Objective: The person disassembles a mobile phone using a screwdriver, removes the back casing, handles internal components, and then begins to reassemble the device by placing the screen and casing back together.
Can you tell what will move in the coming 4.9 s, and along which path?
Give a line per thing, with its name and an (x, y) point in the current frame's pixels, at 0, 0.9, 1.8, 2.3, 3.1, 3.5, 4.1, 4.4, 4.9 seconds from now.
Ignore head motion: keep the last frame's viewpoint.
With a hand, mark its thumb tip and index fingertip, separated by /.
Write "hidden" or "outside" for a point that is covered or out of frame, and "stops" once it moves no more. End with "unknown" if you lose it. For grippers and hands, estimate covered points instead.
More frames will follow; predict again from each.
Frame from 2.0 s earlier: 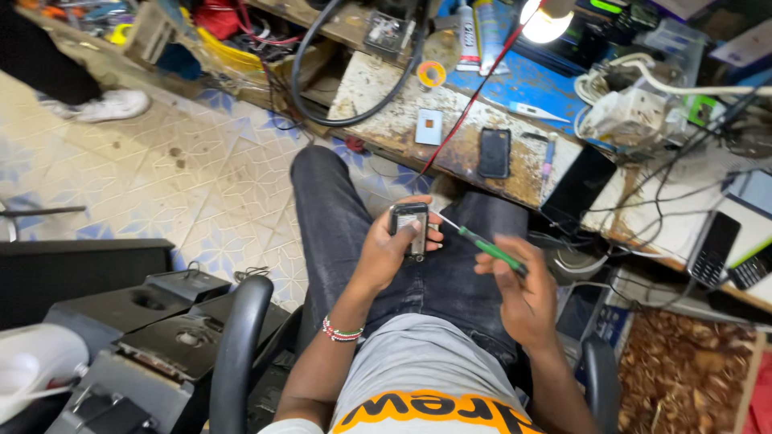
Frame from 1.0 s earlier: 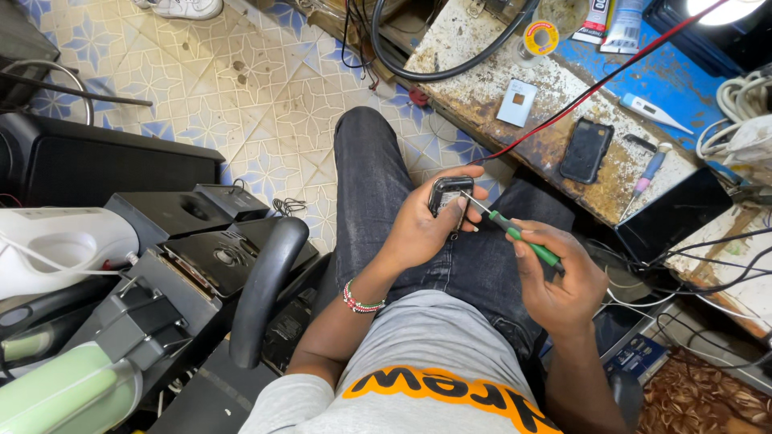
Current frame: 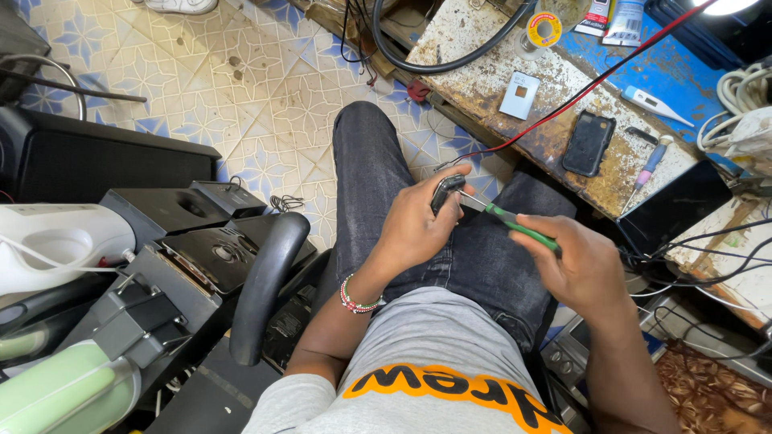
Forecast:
black slider phone: (448, 193) (465, 204) (462, 207) (464, 208) (458, 218) (444, 224) (382, 214) (382, 215) (410, 214)
green-handled screwdriver: (508, 218) (524, 229) (504, 222) (497, 216) (532, 237) (616, 187) (567, 110) stops
white phone battery: (520, 94) (520, 94) (520, 94) (520, 94) (520, 94) (520, 94) (520, 94) (514, 108) (507, 126)
left hand: (455, 195)/(469, 165) (466, 210)/(477, 176) (465, 212)/(480, 181) (471, 216)/(483, 184) (472, 218)/(491, 191) (461, 205)/(489, 193) (389, 195)/(411, 175) (384, 192)/(404, 170) (417, 193)/(438, 176)
right hand: (520, 235)/(519, 217) (526, 236)/(504, 216) (523, 229)/(499, 209) (523, 227)/(514, 210) (528, 256)/(522, 221) (593, 186)/(616, 184) (547, 136)/(538, 124) (479, 131)/(514, 73) (527, 127)/(527, 105)

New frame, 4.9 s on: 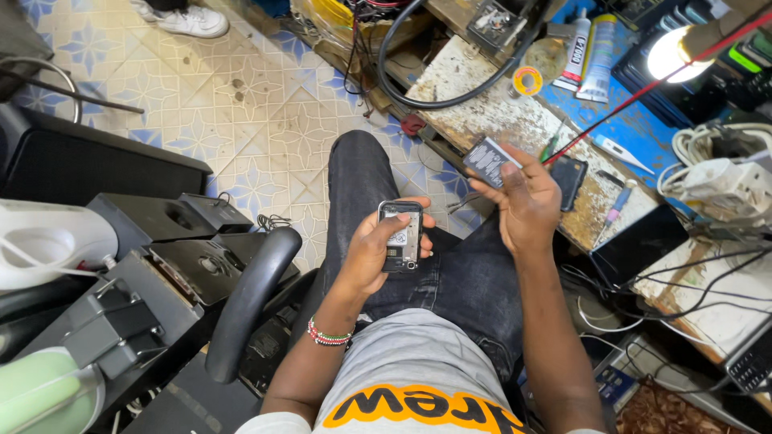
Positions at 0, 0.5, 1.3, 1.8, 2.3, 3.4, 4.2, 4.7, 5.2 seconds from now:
black slider phone: (401, 236) (403, 238) (419, 219) (428, 221) (430, 224) (431, 228) (425, 217) (434, 223) (437, 219)
white phone battery: (491, 162) (503, 198) (434, 227) (430, 223) (429, 229) (431, 238) (424, 227) (431, 228) (436, 224)
left hand: (408, 217)/(427, 203) (412, 220)/(429, 205) (395, 192)/(436, 177) (403, 195)/(445, 179) (406, 200)/(447, 183) (417, 206)/(460, 202) (434, 217)/(437, 175) (455, 230)/(463, 195) (451, 228)/(462, 187)
right hand: (508, 166)/(508, 146) (507, 203)/(516, 182) (450, 234)/(439, 222) (439, 235)/(427, 227) (427, 255)/(423, 236) (425, 269)/(421, 249) (441, 245)/(434, 227) (446, 249)/(439, 256) (451, 252)/(448, 251)

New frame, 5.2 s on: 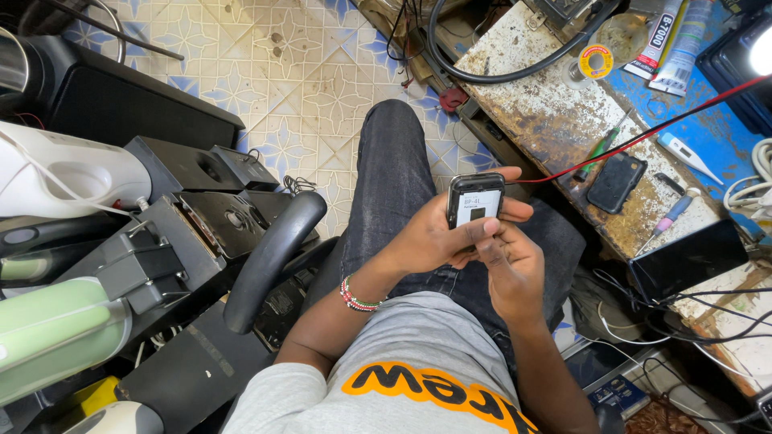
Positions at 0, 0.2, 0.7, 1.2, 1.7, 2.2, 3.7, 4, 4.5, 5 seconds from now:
black slider phone: (475, 203) (477, 201) (480, 207) (472, 201) (480, 191) (495, 194) (466, 197) (447, 185) (515, 191) (514, 207)
white phone battery: (478, 209) (479, 204) (489, 207) hidden hidden hidden hidden hidden (521, 189) hidden
black charging cable: hidden hidden hidden hidden hidden hidden hidden hidden (540, 272) (554, 248)
left hand: (492, 214)/(510, 171) (489, 209)/(510, 171) (475, 186)/(513, 194) (469, 187)/(487, 184) (476, 186)/(489, 169) (488, 200)/(495, 177) (486, 229)/(479, 190) (459, 207)/(458, 176) (520, 194)/(534, 189) (521, 218)/(529, 200)
right hand: (484, 239)/(481, 237) (487, 233)/(469, 227) (504, 231)/(474, 252) (506, 228)/(491, 238) (502, 217)/(508, 200) (508, 220)/(522, 198) (591, 256)/(589, 262) (571, 278)/(569, 279) (545, 279)/(552, 246) (555, 252)/(568, 243)

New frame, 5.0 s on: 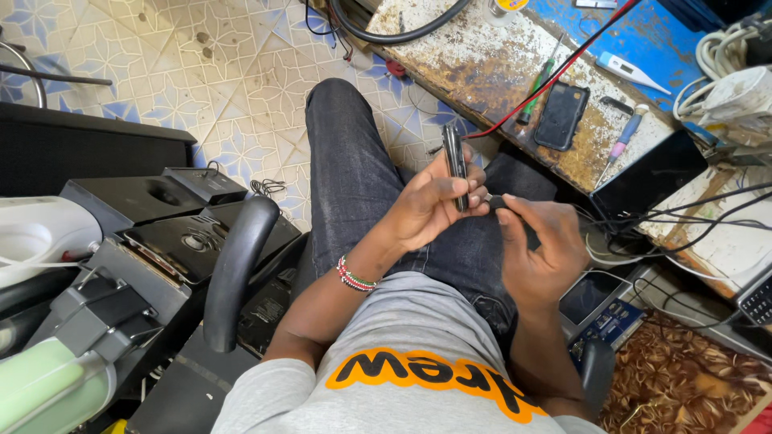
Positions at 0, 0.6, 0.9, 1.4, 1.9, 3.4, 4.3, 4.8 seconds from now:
black slider phone: (455, 166) (470, 174) (469, 176) (471, 179) (471, 179) (478, 185) (480, 184) (479, 176)
left hand: (462, 177)/(469, 155) (491, 209)/(486, 169) (487, 208)/(484, 174) (486, 210)/(481, 164) (488, 210)/(491, 175) (492, 219)/(495, 173) (497, 217)/(499, 181) (499, 213)/(489, 165)

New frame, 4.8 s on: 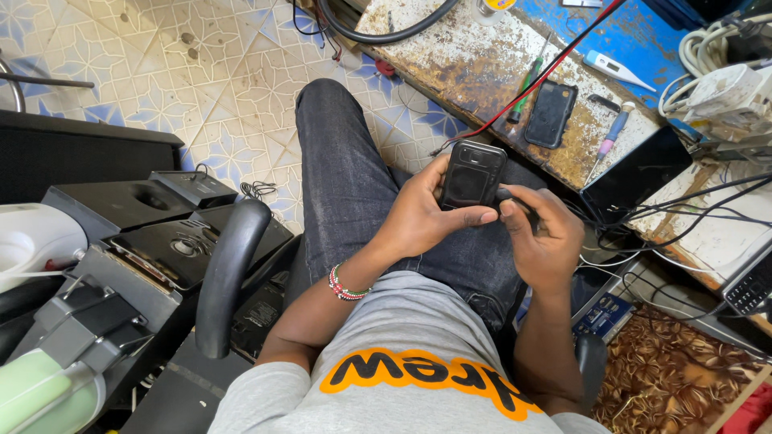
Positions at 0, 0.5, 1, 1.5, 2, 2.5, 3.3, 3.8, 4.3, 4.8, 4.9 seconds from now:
black slider phone: (473, 176) (473, 181) (473, 188) (494, 190) (548, 194) (550, 205) (547, 204) (551, 205) stops
black charging cable: (503, 194) (515, 194) (516, 204) (517, 224) (518, 242) (521, 245) stops
left hand: (493, 212)/(482, 165) (483, 204)/(476, 179) (473, 213)/(476, 192) (481, 213)/(482, 164) (516, 181)/(528, 171) (520, 209)/(530, 180) (498, 216)/(523, 180) (481, 188)/(520, 182) (481, 185)/(525, 178) (477, 179)/(527, 182) (478, 177)/(527, 182)
right hand: (506, 198)/(509, 183) (515, 203)/(512, 192) (519, 213)/(518, 194) (512, 208)/(514, 185) (549, 217)/(551, 196) (559, 222)/(558, 204) (531, 237)/(548, 201) (536, 236)/(548, 205) (553, 229)/(551, 207) stops

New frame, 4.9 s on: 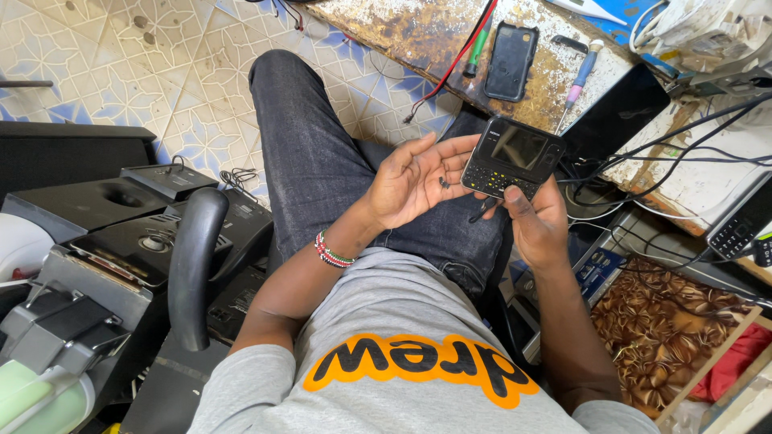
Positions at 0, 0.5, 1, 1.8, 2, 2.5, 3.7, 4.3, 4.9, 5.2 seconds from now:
black slider phone: (513, 162) (525, 158) (498, 192) (486, 181) (491, 175) (487, 169) (467, 173) (463, 176) (464, 194) (457, 197)
white phone battery: hidden hidden (505, 176) (493, 171) (497, 162) (495, 157) (478, 167) (476, 171) (477, 193) (475, 196)
black charging cable: (479, 215) (481, 200) (484, 176) (490, 127) (490, 127) (490, 127) (490, 127) (490, 127) hidden hidden
tiny black phone part: (445, 183) (442, 182) (434, 195) hidden hidden hidden hidden hidden hidden hidden
left hand: (426, 141)/(482, 141) (420, 128)/(484, 141) (445, 147)/(485, 174) (459, 165)/(473, 158) (462, 160)/(475, 153) (465, 162)/(475, 145) (449, 155)/(465, 141) (448, 168)/(468, 144) (447, 186)/(473, 152) (447, 183)/(473, 154)
right hand: (510, 192)/(509, 166) (516, 186)/(525, 156) (505, 186)/(511, 170) (561, 192)/(548, 175) (483, 230)/(473, 216) (431, 190)/(432, 182) (492, 197)/(488, 177) (493, 192)/(486, 179) (462, 161)/(452, 146) (451, 165)/(435, 156)

